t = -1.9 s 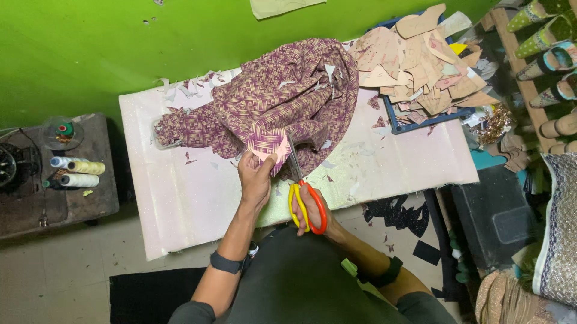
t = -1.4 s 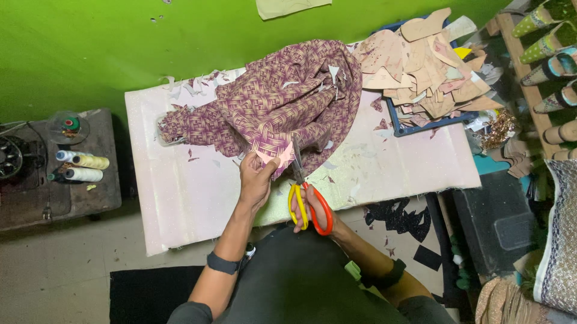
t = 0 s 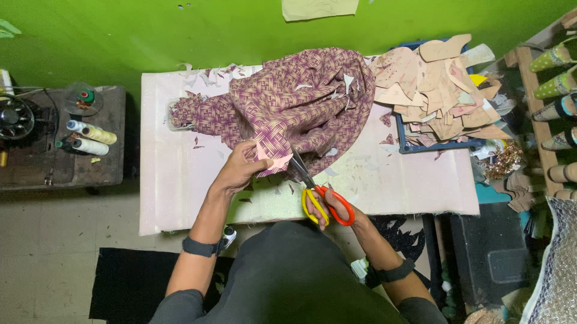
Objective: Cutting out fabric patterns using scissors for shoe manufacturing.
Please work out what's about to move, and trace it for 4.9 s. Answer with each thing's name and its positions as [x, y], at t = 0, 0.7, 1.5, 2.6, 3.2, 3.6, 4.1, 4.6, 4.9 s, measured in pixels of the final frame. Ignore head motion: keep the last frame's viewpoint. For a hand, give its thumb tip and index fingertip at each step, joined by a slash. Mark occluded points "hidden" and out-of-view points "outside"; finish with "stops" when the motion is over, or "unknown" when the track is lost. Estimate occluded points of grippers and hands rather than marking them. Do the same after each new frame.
scissors with orange and yellow handles: [313, 186] [321, 179] [329, 161] [322, 157] [325, 163] [318, 166] [312, 168] [312, 168] [311, 173]
large purple patterned fabric: [296, 108] [299, 105] [300, 100] [297, 98] [296, 101] [294, 101] [291, 101] [290, 98] [287, 97]
pink pattern template with fabric piece: [273, 162] [274, 162] [280, 153] [293, 154] [296, 167] [298, 165] [303, 156] stops
left hand: [271, 163]/[273, 147] [272, 164]/[275, 150] [277, 155]/[281, 143] [291, 157]/[297, 142] [292, 168]/[293, 156] [294, 167]/[294, 146] [302, 158]/[304, 141] [304, 157]/[307, 135] [301, 158]/[305, 136]
right hand: [333, 191]/[312, 212] [343, 179]/[326, 201] [349, 165]/[345, 178] [348, 161]/[336, 177] [354, 174]/[342, 178] [347, 178]/[328, 184] [337, 180]/[311, 190] [342, 176]/[310, 193] [339, 182]/[309, 196]

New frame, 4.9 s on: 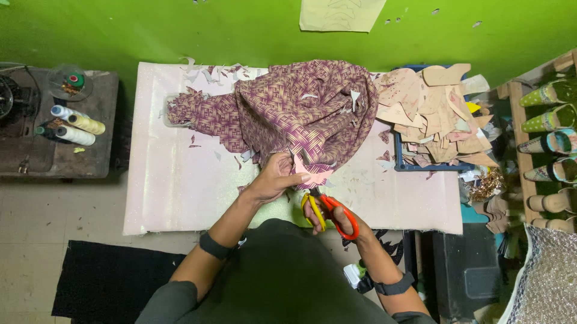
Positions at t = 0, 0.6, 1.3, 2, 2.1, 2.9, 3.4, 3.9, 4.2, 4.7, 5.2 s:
scissors with orange and yellow handles: [316, 194] [316, 197] [315, 193] [323, 189] [324, 188] [330, 186] [336, 180] [334, 164] [325, 143] [337, 136] [341, 152]
large purple patterned fabric: [296, 112] [296, 112] [296, 113] [297, 115] [297, 114] [299, 115] [299, 117] [284, 123] stops
pink pattern template with fabric piece: [308, 176] [307, 174] [309, 176] [308, 178] [307, 178] [311, 181] [313, 184] [244, 200] [288, 168] [286, 164] [275, 163]
left hand: [306, 178]/[311, 156] [307, 178]/[311, 157] [309, 180]/[313, 159] [304, 178]/[306, 153] [305, 181]/[313, 157] [310, 186]/[316, 155] [312, 186]/[318, 161] [248, 216]/[245, 192] [287, 175]/[270, 145] [281, 165]/[279, 159] [262, 159]/[264, 151]
right hand: [345, 210]/[309, 216] [347, 217]/[311, 223] [343, 215]/[314, 220] [351, 206]/[325, 216] [352, 204]/[327, 213] [365, 189]/[333, 209] [364, 184]/[345, 195] [335, 193]/[342, 181] [308, 176]/[314, 161] [300, 157]/[318, 154] [298, 160]/[317, 160]

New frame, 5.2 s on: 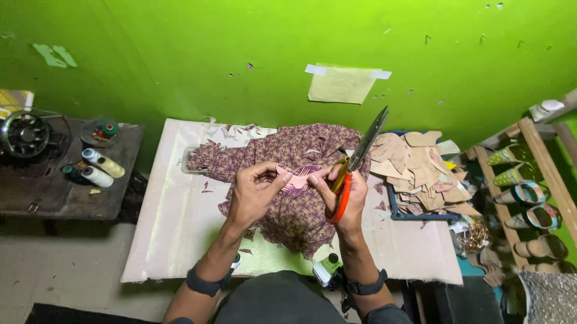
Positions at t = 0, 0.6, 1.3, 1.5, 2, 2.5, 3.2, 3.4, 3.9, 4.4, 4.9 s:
scissors with orange and yellow handles: [349, 169] [351, 161] [347, 155] [342, 155] [340, 175] [313, 205] stops
pink pattern template with fabric piece: [297, 179] [291, 163] [290, 148] [288, 149] [287, 151] [284, 144] [284, 146] [285, 147] [286, 146] [287, 148] [288, 151]
left hand: [286, 176]/[287, 172] [280, 156]/[280, 153] [289, 154]/[284, 138] [287, 151]/[285, 138] [287, 156]/[284, 136] [282, 152]/[285, 134] [284, 154]/[291, 132] [283, 155]/[289, 134] [284, 155]/[292, 129] [281, 159]/[292, 132] [284, 162]/[299, 112]
right hand: [315, 177]/[331, 176] [311, 165]/[326, 166] [308, 156]/[322, 157] [305, 158]/[322, 159] [315, 183]/[325, 184] [313, 222]/[309, 224] [309, 219]/[310, 219] [309, 220]/[313, 219] [308, 221]/[314, 221] [306, 225]/[317, 223] [305, 226]/[315, 223]

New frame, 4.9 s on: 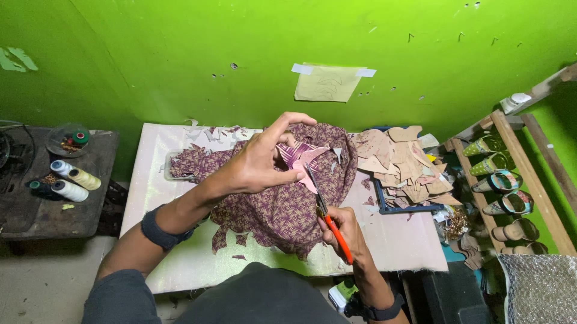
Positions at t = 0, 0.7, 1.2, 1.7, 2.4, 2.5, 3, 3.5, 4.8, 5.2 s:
scissors with orange and yellow handles: [324, 211] [329, 204] [342, 177] [333, 183] [322, 215] [320, 213] [317, 208] [314, 206] [341, 179] [314, 202]
pink pattern template with fabric piece: [303, 163] [296, 164] [299, 187] [294, 188] [287, 182] [288, 183] [295, 185] [300, 182] [298, 187] [303, 184]
left hand: [300, 174]/[311, 123] [296, 176]/[297, 118] [302, 203]/[297, 154] [294, 194]/[295, 184] [283, 184]/[281, 176] [286, 187]/[283, 180] [290, 190]/[290, 182] [296, 184]/[298, 176] [296, 188]/[297, 182] [298, 186]/[297, 177]
right hand: [322, 236]/[327, 230] [331, 232]/[321, 220] [308, 190]/[321, 188] [309, 195]/[317, 186] [325, 231]/[327, 220] [320, 231]/[325, 220] [312, 226]/[319, 215] [309, 218]/[314, 217] [334, 191]/[324, 191] [315, 220]/[302, 211]

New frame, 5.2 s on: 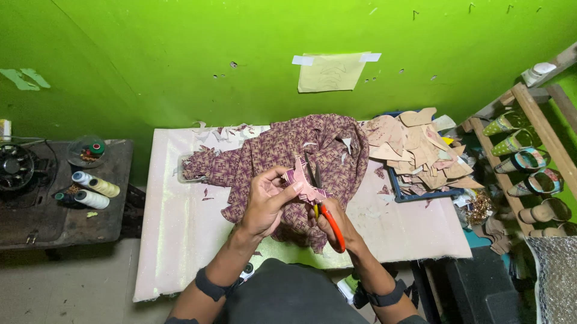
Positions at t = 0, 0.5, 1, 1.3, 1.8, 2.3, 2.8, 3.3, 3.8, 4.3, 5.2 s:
scissors with orange and yellow handles: [318, 200] [318, 203] [318, 204] [319, 204] [322, 206] [344, 187] [325, 194] [310, 209] [333, 191] [342, 188] [337, 194]
pink pattern template with fabric piece: [303, 184] [308, 187] [308, 186] [307, 187] [309, 195] [297, 206] [287, 214] [280, 225] [291, 200] [299, 191] [282, 182]
left hand: [298, 186]/[297, 177] [302, 189]/[303, 179] [304, 187]/[302, 177] [304, 189]/[302, 179] [304, 197]/[304, 187] [294, 205]/[292, 195] [287, 214]/[287, 202] [284, 226]/[288, 206] [285, 188]/[286, 178] [291, 191]/[296, 189] [287, 184]/[278, 174]
right hand: [319, 220]/[308, 209] [309, 218]/[313, 209] [312, 222]/[315, 219] [312, 222]/[319, 221] [311, 219]/[318, 221] [314, 201]/[319, 189] [304, 214]/[315, 204] [297, 228]/[298, 211] [308, 204]/[322, 200] [314, 197]/[328, 194] [308, 201]/[318, 196]

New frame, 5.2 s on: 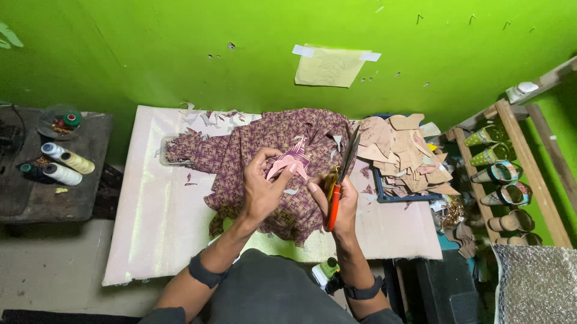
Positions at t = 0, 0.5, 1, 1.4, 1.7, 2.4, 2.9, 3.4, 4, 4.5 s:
scissors with orange and yellow handles: [339, 181] [318, 204] [313, 200] [312, 199] [313, 199] [322, 199] [320, 209] [317, 211] [345, 210] [378, 194]
pink pattern template with fabric piece: [288, 164] [284, 156] [288, 154] [289, 153] [288, 154] [288, 156] [298, 167] [297, 168] [333, 172] [370, 158]
left hand: [293, 166]/[285, 156] [288, 159]/[279, 149] [292, 158]/[283, 150] [293, 159]/[284, 149] [292, 158]/[283, 148] [291, 159]/[284, 148] [304, 174]/[297, 162] [301, 175]/[295, 165] [337, 178]/[330, 168] [373, 162]/[366, 152]
right hand: [311, 186]/[320, 182] [316, 215]/[309, 216] [311, 213]/[304, 215] [310, 212]/[306, 216] [313, 213]/[308, 219] [321, 210]/[317, 216] [316, 221]/[318, 226] [315, 225]/[319, 230] [349, 224]/[339, 232] [386, 210]/[369, 217]

